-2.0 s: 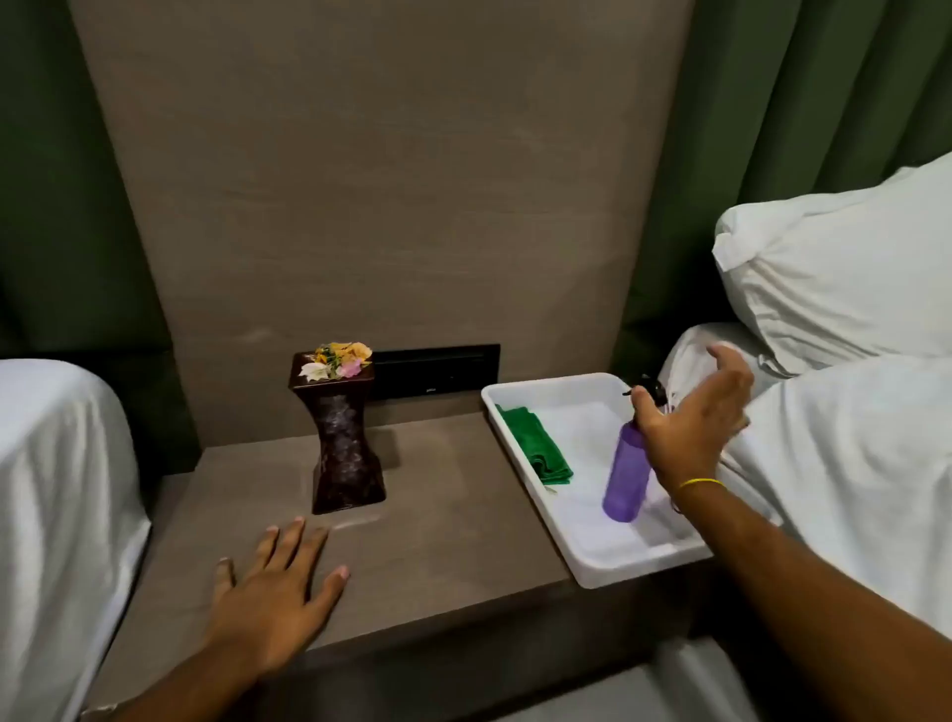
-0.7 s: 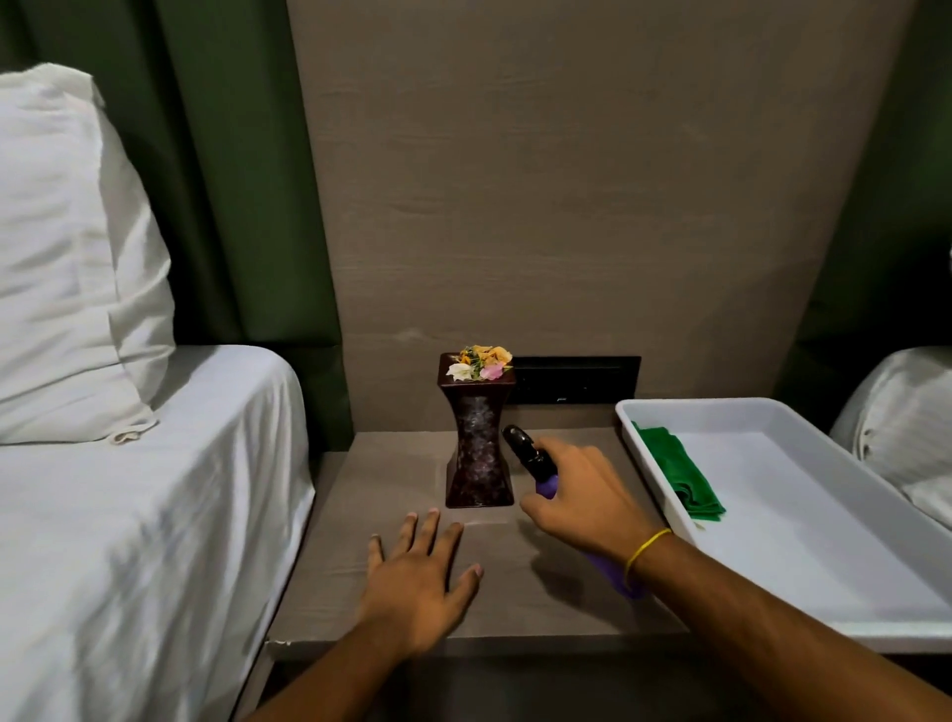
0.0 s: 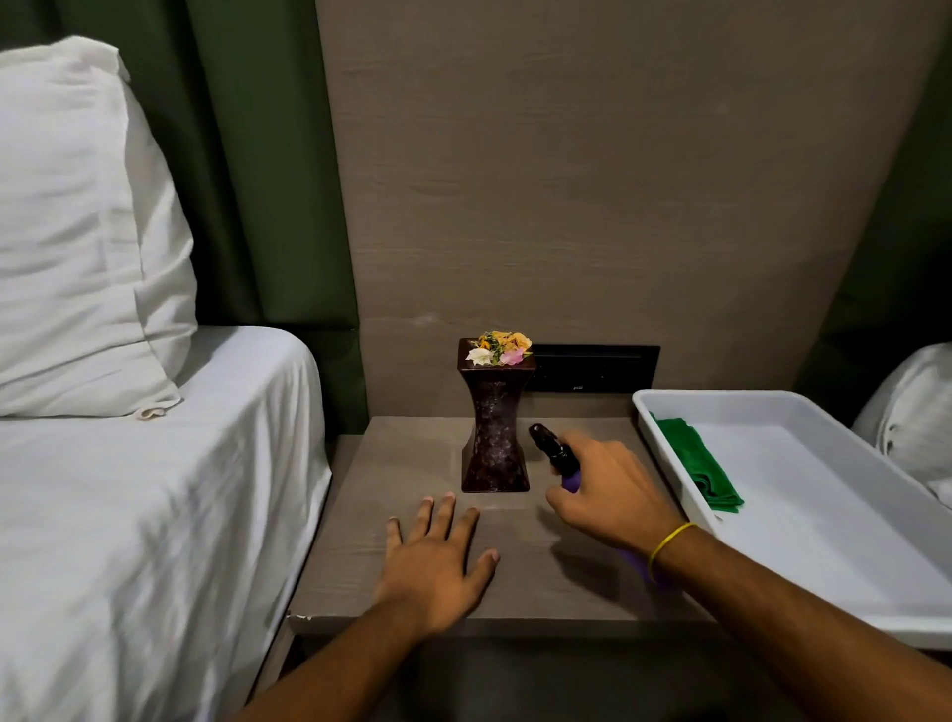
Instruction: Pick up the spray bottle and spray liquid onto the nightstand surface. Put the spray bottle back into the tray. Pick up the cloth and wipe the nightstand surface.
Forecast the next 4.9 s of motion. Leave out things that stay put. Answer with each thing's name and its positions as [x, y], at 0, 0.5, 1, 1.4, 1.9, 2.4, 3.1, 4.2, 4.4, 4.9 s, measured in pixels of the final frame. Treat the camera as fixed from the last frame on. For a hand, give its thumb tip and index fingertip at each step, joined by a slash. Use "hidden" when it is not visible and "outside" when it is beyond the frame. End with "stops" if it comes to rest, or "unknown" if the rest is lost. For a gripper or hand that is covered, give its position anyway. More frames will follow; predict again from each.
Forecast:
purple spray bottle: [601, 509] [602, 547] [597, 527] [589, 507] [692, 436] [816, 507] stops
green cleaning cloth: [699, 463] [699, 463] [699, 463] [699, 463] [699, 463] [699, 463] [699, 463] [681, 411] [682, 409] [604, 360]
left hand: [495, 546]/[473, 498] [494, 547]/[473, 497] [495, 545]/[474, 498] [497, 546]/[475, 498] [495, 546]/[475, 498] [496, 548]/[477, 498] [499, 545]/[475, 497] [492, 543]/[479, 513] [443, 379]/[430, 398] [544, 350]/[531, 348]
right hand: [557, 485]/[558, 463] [539, 513]/[550, 499] [543, 484]/[544, 471] [540, 459]/[539, 441] [668, 385]/[681, 366] [812, 452]/[802, 436] [681, 386]/[666, 364] [703, 386]/[698, 388] [692, 394]/[707, 393] [559, 390]/[568, 369]

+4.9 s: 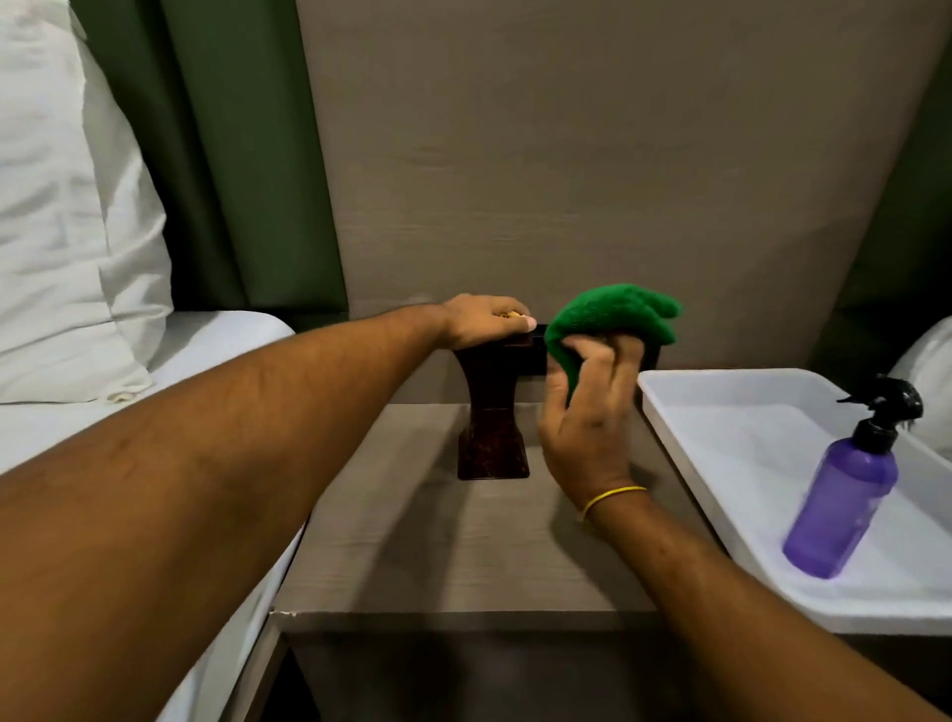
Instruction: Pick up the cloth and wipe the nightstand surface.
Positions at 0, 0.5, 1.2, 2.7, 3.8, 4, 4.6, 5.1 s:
green cleaning cloth: [607, 319] [478, 359] [448, 453] [540, 353] [585, 427] [650, 382] [661, 401] [689, 448]
left hand: [542, 324]/[529, 326] [515, 332]/[517, 326] [550, 320]/[545, 309] [549, 314]/[542, 313] stops
right hand: [558, 362]/[567, 339] [494, 395]/[482, 383] [478, 475]/[469, 464] [526, 388]/[535, 375] [611, 405]/[585, 409] [675, 362]/[655, 356] [676, 416]/[670, 404] [661, 423]/[652, 417]

